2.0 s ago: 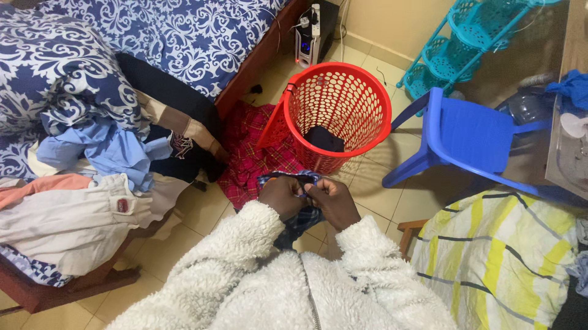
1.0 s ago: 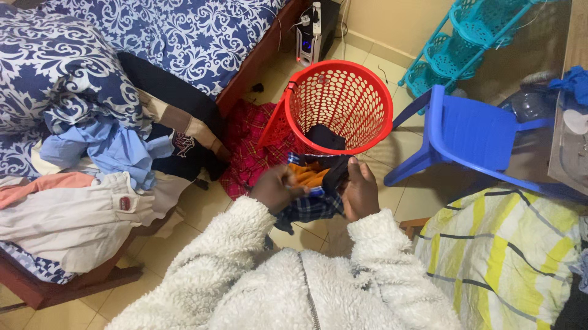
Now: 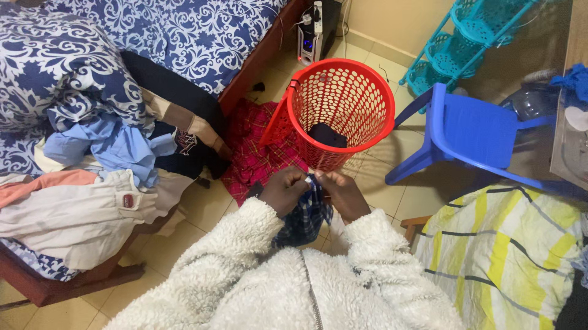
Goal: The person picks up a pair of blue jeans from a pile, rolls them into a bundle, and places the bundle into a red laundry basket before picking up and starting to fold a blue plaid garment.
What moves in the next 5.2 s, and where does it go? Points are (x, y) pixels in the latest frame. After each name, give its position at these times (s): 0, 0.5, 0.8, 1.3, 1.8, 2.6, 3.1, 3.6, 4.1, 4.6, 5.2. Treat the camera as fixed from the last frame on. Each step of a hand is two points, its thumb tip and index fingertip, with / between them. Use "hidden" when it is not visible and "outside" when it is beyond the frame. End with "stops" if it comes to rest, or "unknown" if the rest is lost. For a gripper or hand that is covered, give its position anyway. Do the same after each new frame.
blue plaid garment with orange lining: (305, 207) (302, 201) (306, 197) (314, 190) (320, 194) (310, 197) (301, 187) (300, 200) (307, 206) (313, 185) (313, 195)
left hand: (308, 184)/(304, 188) (306, 184)/(303, 187) (301, 174)/(309, 176) (306, 173)/(303, 160) (323, 179)/(327, 157) (297, 162)/(298, 164) (280, 157)/(280, 157) (293, 177)/(294, 175) (311, 178)/(309, 175) (305, 169)/(308, 164) (318, 170)/(318, 169)
right hand: (319, 173)/(314, 183) (318, 174)/(318, 182) (332, 169)/(328, 173) (348, 171)/(338, 153) (363, 175)/(360, 179) (334, 188)/(338, 178) (346, 196)/(350, 184) (324, 169)/(318, 168) (320, 178)/(315, 165) (341, 163)/(335, 156) (330, 173)/(326, 163)

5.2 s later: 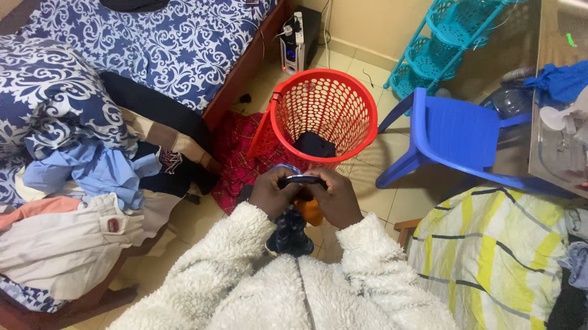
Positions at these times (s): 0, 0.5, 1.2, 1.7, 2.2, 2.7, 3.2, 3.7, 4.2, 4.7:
blue plaid garment with orange lining: (296, 209) (300, 207) (300, 207) (302, 203) (298, 202) (304, 208) (308, 204) (300, 210) stops
left hand: (300, 184)/(300, 182) (289, 185)/(288, 182) (292, 181)/(289, 178) (283, 178)/(280, 174) (293, 185)/(295, 178) (294, 188)/(293, 181) (291, 178)/(292, 179) (286, 176)/(289, 176) (279, 179)/(281, 185) (282, 179)/(283, 186)
right hand: (311, 185)/(306, 176) (318, 191)/(317, 181) (311, 198)/(314, 180) (319, 189)/(313, 187) (306, 202)/(310, 180) (321, 182)/(315, 180) (337, 175)/(333, 181) (320, 180)/(316, 188) (321, 186)/(318, 190) (323, 213)/(330, 200)

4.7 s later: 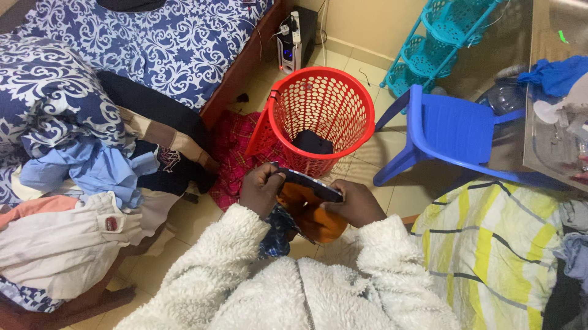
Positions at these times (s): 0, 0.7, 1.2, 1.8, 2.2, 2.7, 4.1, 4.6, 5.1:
left hand: (282, 174)/(282, 181) (297, 183)/(294, 185) (299, 183)/(298, 182) (292, 185)/(293, 180) (282, 173)/(287, 171) (291, 178)/(294, 176) (269, 161)/(273, 167) (281, 168)/(283, 175) (294, 187)/(292, 183)
right hand: (323, 208)/(330, 195) (304, 188)/(316, 196) (310, 180)/(314, 190) (328, 172)/(317, 179) (308, 184)/(316, 176) (310, 184)/(305, 183) (326, 169)/(327, 177) (297, 188)/(304, 177) (321, 176)/(319, 175)

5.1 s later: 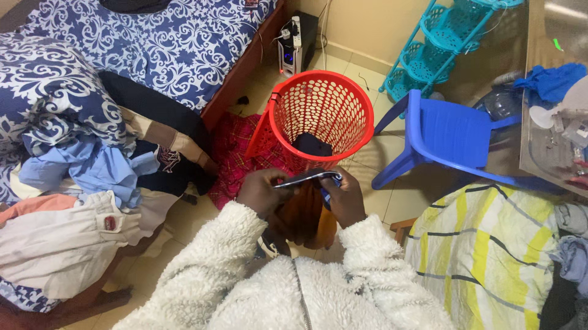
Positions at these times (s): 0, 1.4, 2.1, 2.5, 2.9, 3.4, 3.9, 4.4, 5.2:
blue plaid garment with orange lining: (301, 207) (305, 193) (306, 201) (303, 196) (304, 192) (306, 198) (309, 199) (298, 192) (310, 199)
left hand: (296, 191)/(294, 187) (293, 179)/(293, 191) (306, 196)/(297, 200) (291, 184)/(288, 188) (293, 188)/(290, 188) (306, 191)/(299, 192) (309, 207)/(300, 199) (293, 181)/(287, 177) (313, 209)/(300, 198)
right hand: (322, 180)/(320, 179) (328, 174)/(319, 174) (308, 189)/(303, 187) (314, 183)/(310, 181) (319, 178)/(316, 175) (310, 181)/(311, 178) (312, 179)/(313, 175) (293, 203)/(294, 187) (311, 184)/(309, 183)

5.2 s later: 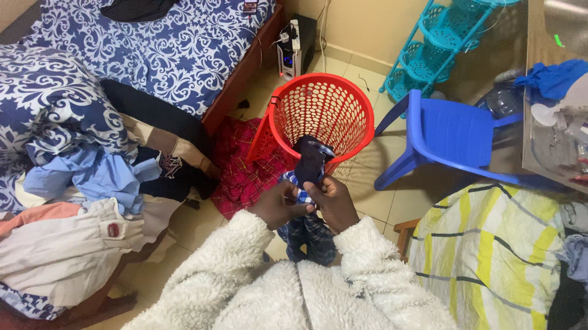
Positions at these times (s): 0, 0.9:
left hand: (311, 210)/(298, 199) (295, 181)/(294, 179)

